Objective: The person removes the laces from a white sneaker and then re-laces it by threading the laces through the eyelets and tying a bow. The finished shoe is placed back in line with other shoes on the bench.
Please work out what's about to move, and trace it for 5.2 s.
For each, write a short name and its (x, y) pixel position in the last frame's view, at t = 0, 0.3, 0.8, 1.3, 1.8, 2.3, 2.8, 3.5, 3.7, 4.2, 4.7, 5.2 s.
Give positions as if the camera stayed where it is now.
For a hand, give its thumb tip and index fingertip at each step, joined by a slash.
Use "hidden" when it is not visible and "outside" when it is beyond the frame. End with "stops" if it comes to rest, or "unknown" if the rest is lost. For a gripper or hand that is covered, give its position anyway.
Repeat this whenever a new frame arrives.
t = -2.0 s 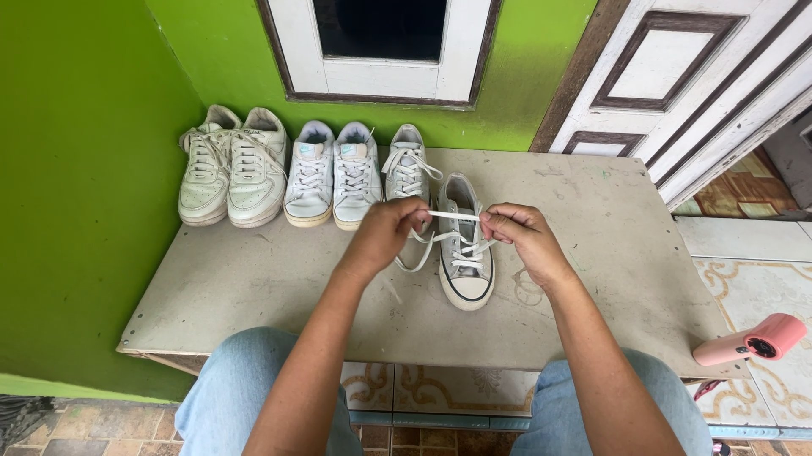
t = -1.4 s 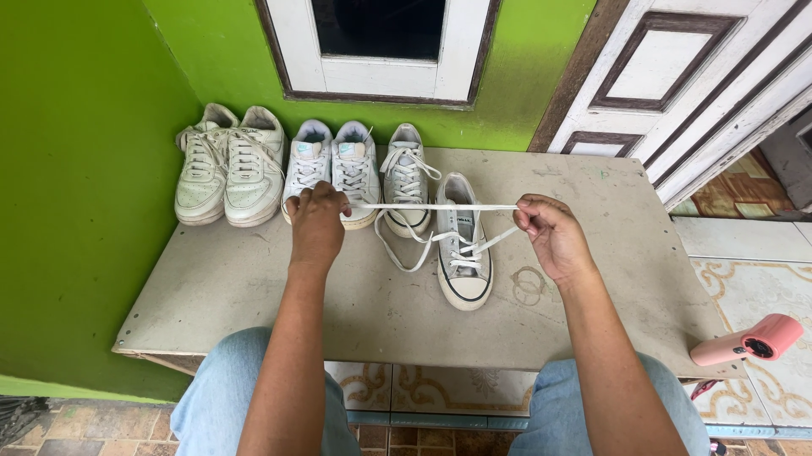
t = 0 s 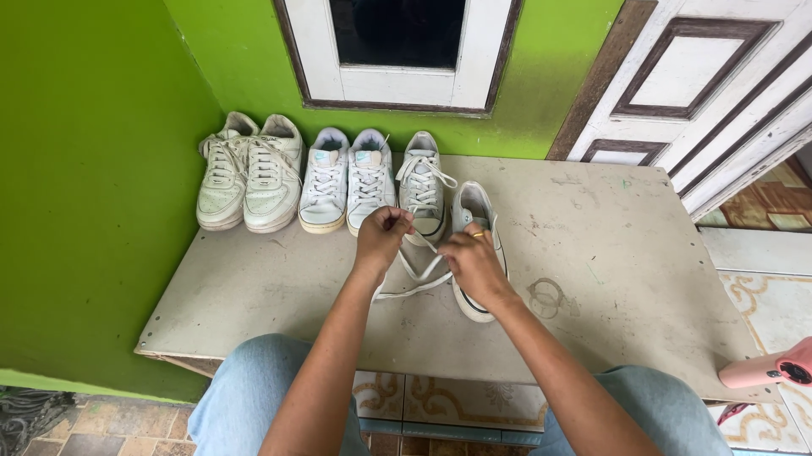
white shoelace: (425, 272) (474, 262) (492, 259) (477, 269) (470, 279) (471, 274) (476, 268) (489, 259) (480, 265) (472, 271) (479, 266) (482, 265)
left hand: (411, 215)/(412, 219) (417, 222)/(413, 228) (454, 255)/(447, 255) (463, 257)/(456, 256) (458, 257)/(452, 255) (450, 256)/(441, 258) (468, 255)/(450, 237) (462, 259)/(451, 241) (464, 260)/(453, 243) (462, 259)/(452, 245) (461, 259)/(454, 247) (477, 258)/(462, 234)
right hand: (449, 260)/(438, 253) (520, 207)/(517, 196) (621, 212)/(629, 206) (483, 251)/(479, 244) (468, 265)/(464, 253) (479, 248)/(482, 241) (488, 227)/(492, 224) (579, 188)/(591, 177) (482, 239)/(478, 229) (475, 254)/(475, 249) (517, 218)/(521, 212) (494, 222)/(494, 216)

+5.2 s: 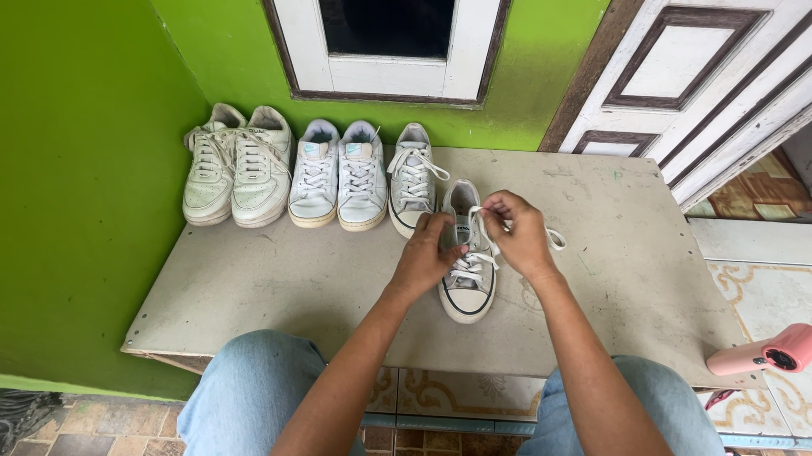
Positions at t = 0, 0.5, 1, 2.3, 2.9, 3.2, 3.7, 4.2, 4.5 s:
white shoelace: (472, 257) (462, 267) (462, 265) (463, 264) (464, 261) (467, 262) (475, 276) (485, 262) (488, 257)
left hand: (466, 250)/(452, 226) (454, 235)/(463, 214) (462, 246)/(443, 242) (444, 249)/(453, 244) (418, 224)/(431, 218) (397, 207)/(403, 196) (443, 224)/(441, 227) (465, 231)/(459, 235) (458, 229)/(453, 249)
right hand: (483, 213)/(483, 208) (443, 235)/(439, 222) (473, 261)/(480, 256) (476, 249)/(471, 251) (501, 235)/(495, 239) (522, 255)/(517, 265) (459, 262)/(458, 220) (521, 205)/(509, 203) (540, 215)/(536, 213)

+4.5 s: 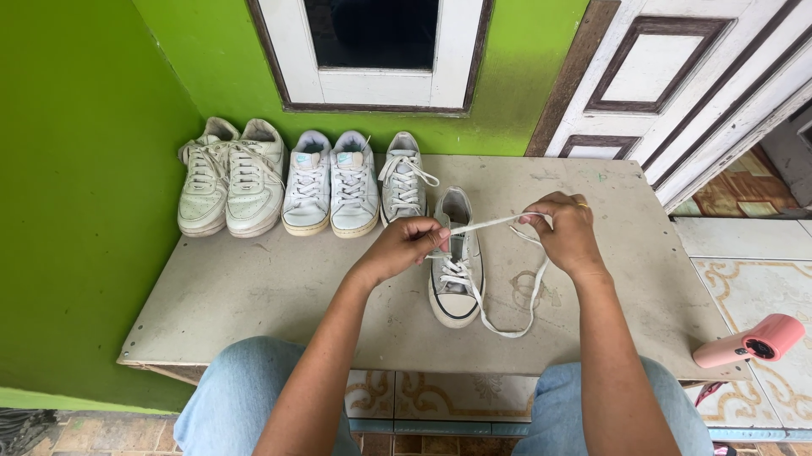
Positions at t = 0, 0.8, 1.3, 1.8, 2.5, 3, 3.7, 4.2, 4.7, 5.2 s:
white shoelace: (478, 260) (473, 272) (476, 278) (481, 280) (474, 279) (470, 278) (460, 262) (458, 260) (463, 268) (464, 265)
left hand: (448, 233)/(445, 253) (451, 285)/(449, 283) (469, 266)/(457, 257) (467, 285)/(463, 282) (455, 262)/(461, 247) (455, 256)/(454, 249) (390, 201)/(394, 206) (289, 191)/(294, 191) (448, 249)/(438, 243) (445, 234)/(436, 233)
right hand: (528, 218)/(524, 216) (506, 227)/(495, 226) (489, 248)/(484, 240) (485, 250)/(485, 241) (470, 252)/(465, 222) (468, 258)/(468, 231) stops

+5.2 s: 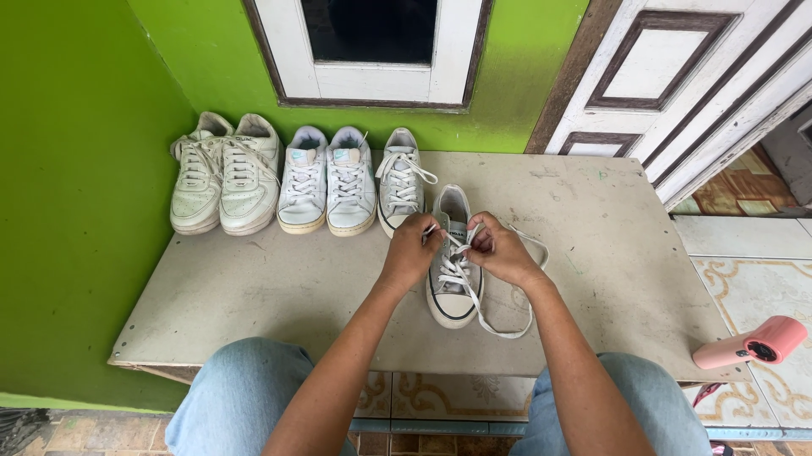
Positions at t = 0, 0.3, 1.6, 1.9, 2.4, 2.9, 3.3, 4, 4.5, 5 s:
left hand: (443, 233)/(435, 231) (427, 219)/(420, 222) (455, 249)/(453, 244) (458, 251)/(457, 245) (456, 253)/(452, 250) (454, 252)/(451, 251) (453, 252)/(450, 251) (444, 256)/(449, 241) (442, 226)/(446, 219) (433, 213)/(430, 204)
right hand: (466, 255)/(469, 232) (466, 255)/(469, 234) (462, 269)/(468, 248) (468, 252)/(469, 244) (468, 250)/(466, 243) (463, 259)/(474, 248) (469, 249)/(468, 242) (478, 248)/(457, 230) (477, 247)/(463, 241) (476, 248)/(465, 244)

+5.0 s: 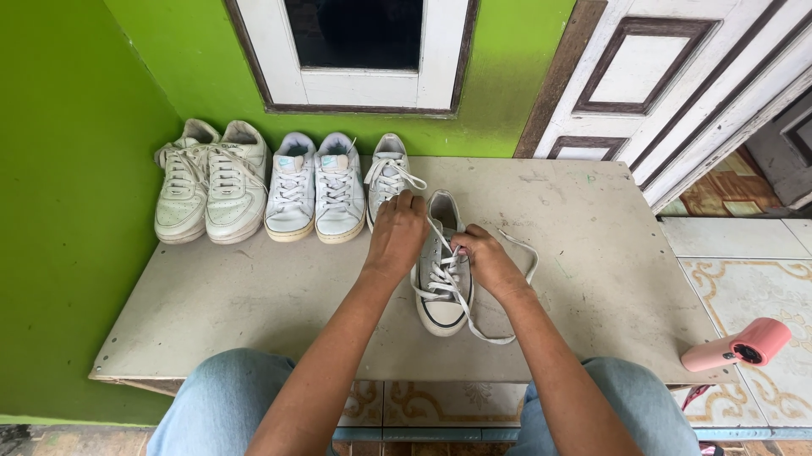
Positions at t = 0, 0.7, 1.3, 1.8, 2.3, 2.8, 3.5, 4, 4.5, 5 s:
white shoelace: (449, 272) (459, 257) (466, 272) (458, 270) (460, 271) (456, 278) (449, 285) (448, 284) (448, 267) (458, 251)
left hand: (420, 219)/(417, 210) (431, 179)/(443, 179) (430, 259)/(429, 256) (429, 256)/(447, 233) (424, 257)/(437, 240) (437, 231)/(445, 230) (415, 252)/(416, 254) (427, 247)/(423, 240) (429, 245)/(433, 240) (420, 245)/(426, 240)
right hand: (463, 254)/(452, 250) (515, 189)/(511, 187) (515, 234)/(511, 227) (522, 255)/(524, 251) (536, 238)/(534, 233) (447, 236)/(444, 236) (444, 257)/(439, 243) (442, 257)/(438, 247) (478, 217)/(481, 218) (639, 187)/(650, 191)

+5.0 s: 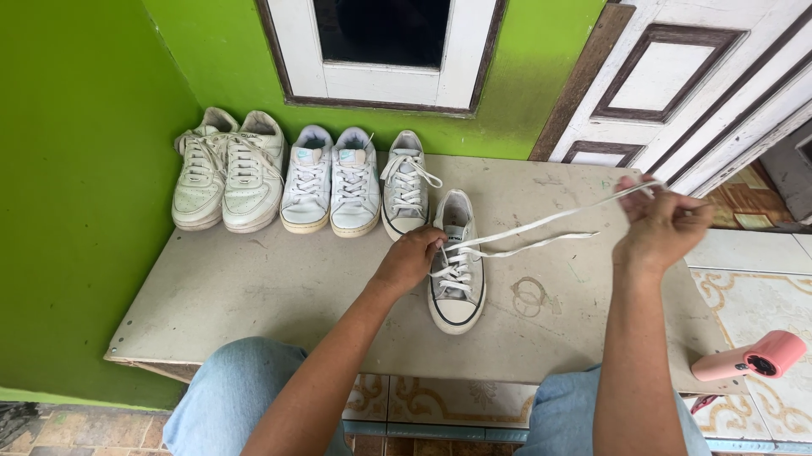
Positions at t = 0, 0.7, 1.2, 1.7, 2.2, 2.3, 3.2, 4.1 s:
white shoelace: (476, 251) (455, 269) (463, 255) (464, 251) (461, 264) stops
left hand: (438, 244)/(443, 239) (439, 244)/(446, 239) (440, 244)/(445, 241) (442, 259)/(452, 232) (448, 258)/(450, 248) (448, 256)/(451, 247) (444, 251)/(449, 245) (436, 240)/(450, 233)
right hand: (664, 194)/(676, 199) (457, 252)/(455, 239) (493, 213)/(497, 211) (478, 212)/(486, 173) (465, 257)/(464, 250) (463, 265)/(460, 254) (462, 252)/(461, 249) (465, 242)/(464, 234)

